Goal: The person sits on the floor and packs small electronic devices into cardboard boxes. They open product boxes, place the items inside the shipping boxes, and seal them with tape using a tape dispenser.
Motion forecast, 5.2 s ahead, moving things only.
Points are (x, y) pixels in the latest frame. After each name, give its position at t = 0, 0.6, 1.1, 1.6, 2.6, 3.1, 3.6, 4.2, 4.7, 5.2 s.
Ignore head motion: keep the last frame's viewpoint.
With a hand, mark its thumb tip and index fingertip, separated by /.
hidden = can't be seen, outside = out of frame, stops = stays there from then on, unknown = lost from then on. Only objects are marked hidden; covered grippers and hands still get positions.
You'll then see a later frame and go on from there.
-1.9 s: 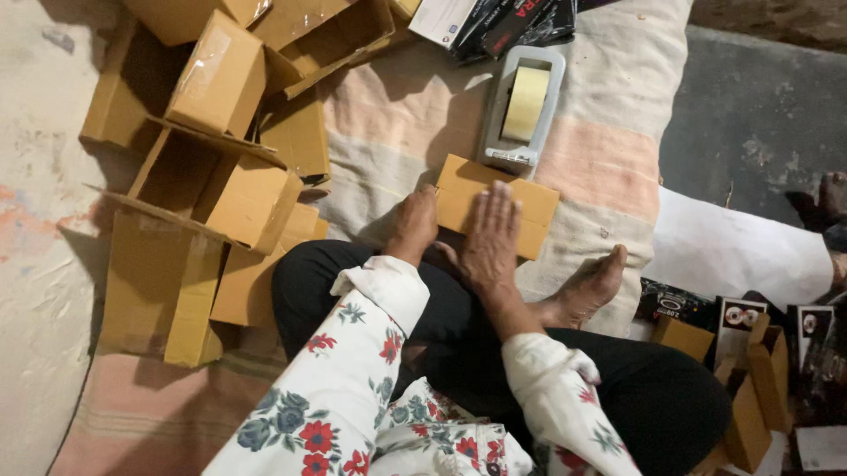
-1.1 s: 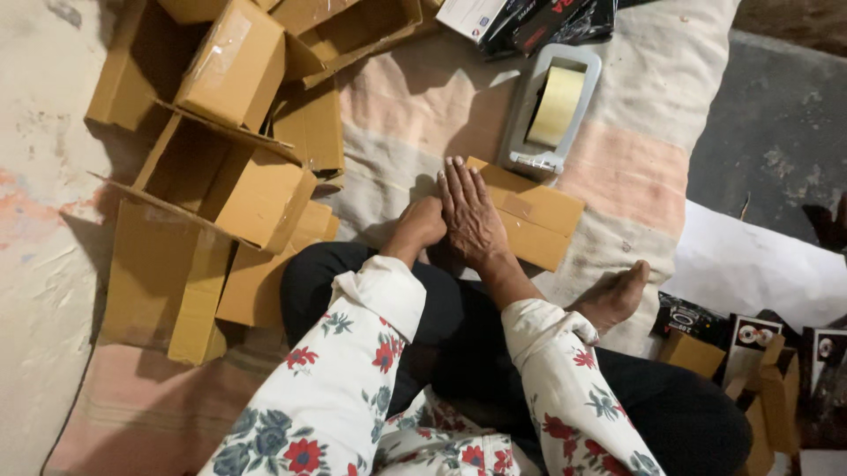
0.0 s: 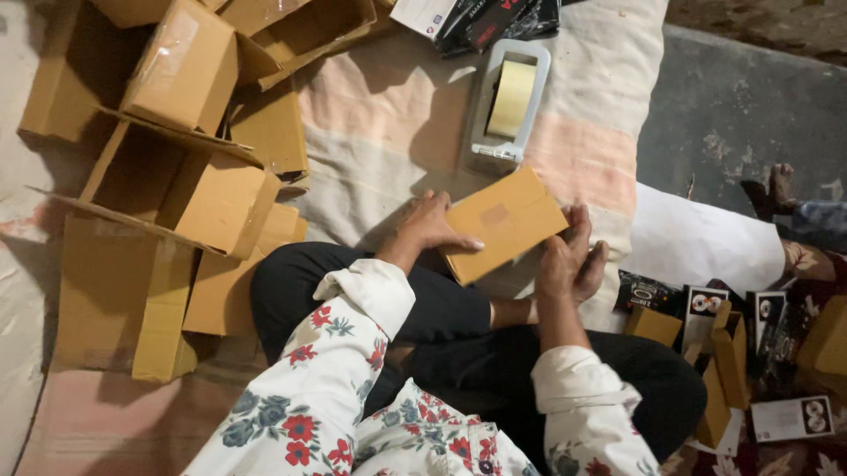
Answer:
small taped brown cardboard box: (503, 225) (497, 235) (477, 248) (474, 213) (478, 202) (459, 210) (467, 217) (480, 241) (483, 226) (480, 235)
left hand: (477, 251)/(445, 206) (505, 202)/(490, 139) (477, 185)/(441, 183) (433, 158)/(417, 190) (444, 176)/(446, 185) (434, 178)/(418, 191) (454, 210)/(409, 170) (450, 205)/(423, 201) (443, 192)/(427, 176) (438, 192)/(423, 183)
right hand: (549, 236)/(580, 208) (509, 241)/(538, 197) (489, 217)/(503, 219) (498, 215)/(541, 203) (563, 223)/(529, 209) (495, 232)/(490, 229) (518, 226)/(501, 227) (522, 226)/(518, 224) (520, 231)/(525, 219) (520, 229)/(532, 209)

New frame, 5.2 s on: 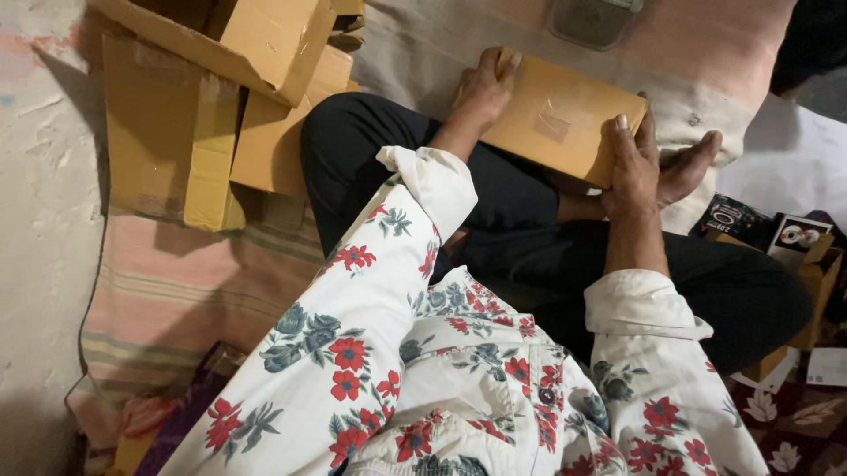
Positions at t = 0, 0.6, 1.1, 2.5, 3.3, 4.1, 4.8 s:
small taped brown cardboard box: (561, 122) (571, 113) (575, 113) (563, 115) (566, 114) (572, 119) (565, 142)
left hand: (518, 57)/(498, 45) (534, 53)/(527, 34) (530, 45)/(517, 43) (508, 27)/(499, 60) (512, 24)/(505, 41) (495, 34)/(506, 64) (552, 66)/(522, 88)
right hand: (621, 117)/(639, 92) (630, 115)/(648, 85) (638, 114)/(656, 83) (639, 117)/(663, 78) (642, 117)/(666, 81) (723, 117)/(711, 119) (623, 136)/(621, 137)

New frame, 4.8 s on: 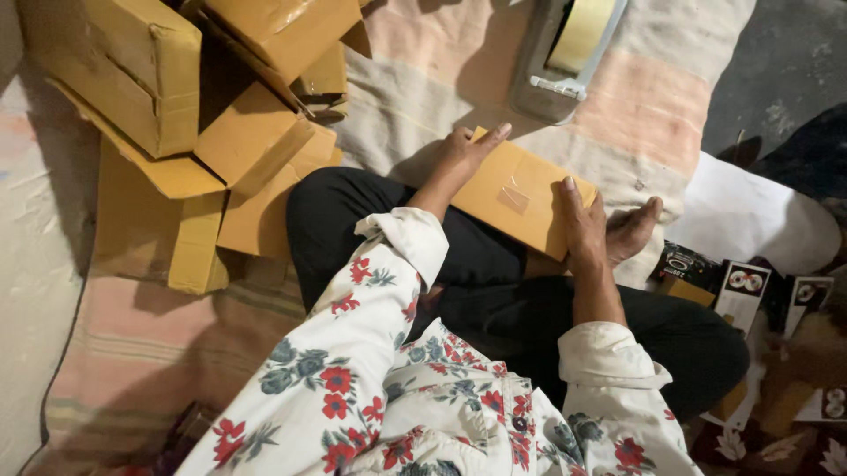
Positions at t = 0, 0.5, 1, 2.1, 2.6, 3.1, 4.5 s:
small taped brown cardboard box: (521, 194) (535, 292) (737, 468) hidden hidden hidden hidden
black ULTRA smartwatch box lid: hidden hidden hidden outside outside outside (504, 208)
left hand: (504, 132)/(482, 150) (485, 144)/(487, 160) (490, 140)/(487, 153) (454, 144)/(461, 156) (451, 138)/(454, 145) outside (481, 180)/(464, 165)
right hand: (569, 187)/(570, 188) (596, 270)/(595, 256) (668, 394)/(665, 374) (535, 248)/(533, 238) (543, 238)/(539, 231) (522, 254)/(525, 252) (510, 267)/(517, 235)

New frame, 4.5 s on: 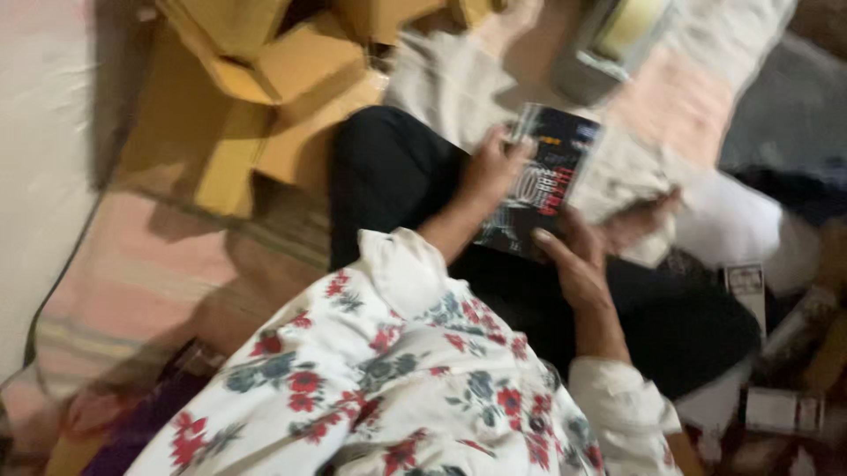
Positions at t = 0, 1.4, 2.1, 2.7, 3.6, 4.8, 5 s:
white smartwatch box tray with orange strap: hidden hidden (554, 181) (551, 179) (540, 191) (561, 203) (575, 204)
black ULTRA smartwatch box lid: (537, 181) (549, 175) (531, 172) (528, 172) (518, 184) (547, 192) (542, 190)
left hand: (529, 141)/(513, 124) (561, 169)/(518, 104) (554, 150)/(543, 147) (550, 149)/(541, 151) (531, 180)/(518, 177) (547, 198)/(529, 190) (551, 198)/(530, 179)
right hand: (542, 234)/(553, 204) (580, 219)/(584, 202) (546, 216)/(558, 183) (543, 215)/(555, 179) (527, 225)/(563, 183) (542, 223)/(588, 192) (581, 234)/(598, 189)

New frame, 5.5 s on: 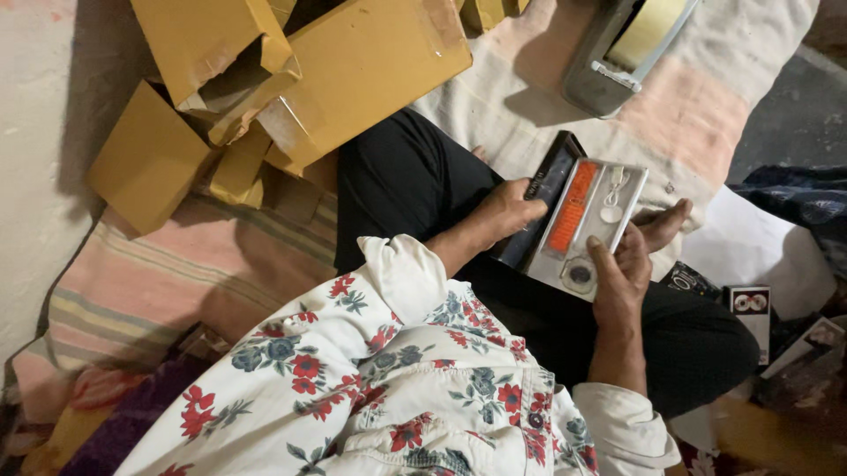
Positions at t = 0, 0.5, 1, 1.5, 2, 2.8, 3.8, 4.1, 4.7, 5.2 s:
white smartwatch box tray with orange strap: (589, 229) (648, 194) (674, 155) (671, 183) (634, 137) (621, 152) (600, 155) (575, 162) (599, 138) (614, 136)
black ULTRA smartwatch box lid: (540, 201) (524, 138) (589, 60) (479, 117) stops
left hand: (540, 206)/(538, 206) (507, 137)/(508, 130) (529, 136)/(534, 103) (590, 196)/(590, 187) (565, 110)/(572, 107) (559, 110)/(556, 124) (558, 113)/(559, 116) (553, 102)/(553, 106) (538, 89)/(547, 77) (535, 92)/(551, 92)
right hand: (595, 239)/(614, 212) (655, 222)/(684, 191) (662, 191)/(676, 179) (664, 213)/(707, 198) (688, 185)/(682, 175) (520, 186)/(577, 134) (573, 191)/(645, 119) (562, 204)/(612, 147) (641, 168)/(651, 162) (671, 168)/(652, 169)

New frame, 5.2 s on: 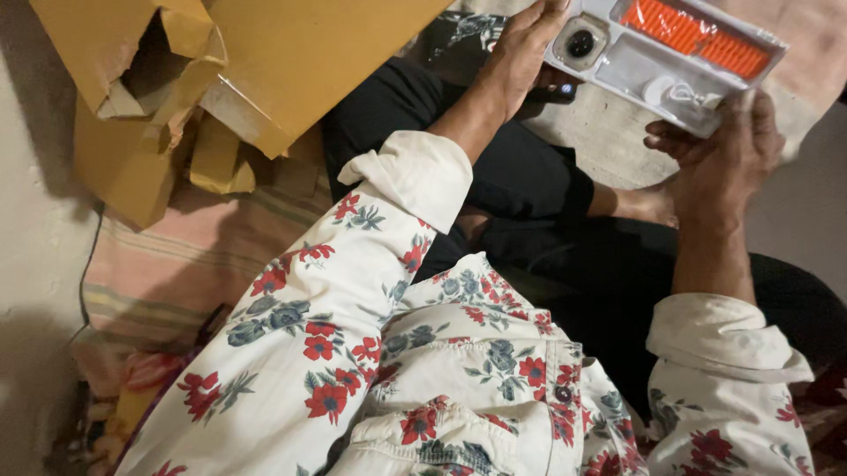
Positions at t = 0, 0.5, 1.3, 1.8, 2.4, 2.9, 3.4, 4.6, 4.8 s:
white smartwatch box tray with orange strap: (664, 56) (674, 63) (665, 69) (647, 74) (614, 62) (647, 78) (669, 91) (696, 44) (698, 50)
black ULTRA smartwatch box lid: (483, 46) (483, 46) (483, 46) (483, 46) (483, 46) (483, 46) (483, 46) (483, 46) (499, 64)
left hand: (558, 8)/(582, 5) (587, 16)/(599, 36) (583, 36)/(589, 26) (576, 7)/(561, 2) outside/(580, 10) (624, 77)/(616, 69) (596, 119)/(601, 74) (536, 102)/(536, 23) (520, 79)/(546, 2)
right hand: (743, 91)/(716, 95) (774, 124)/(736, 102) (753, 115)/(726, 77) (721, 110)/(733, 82) (611, 185)/(589, 140) (633, 149)/(631, 126) (744, 105)/(757, 82) (734, 114)/(742, 87) (750, 115)/(753, 91)

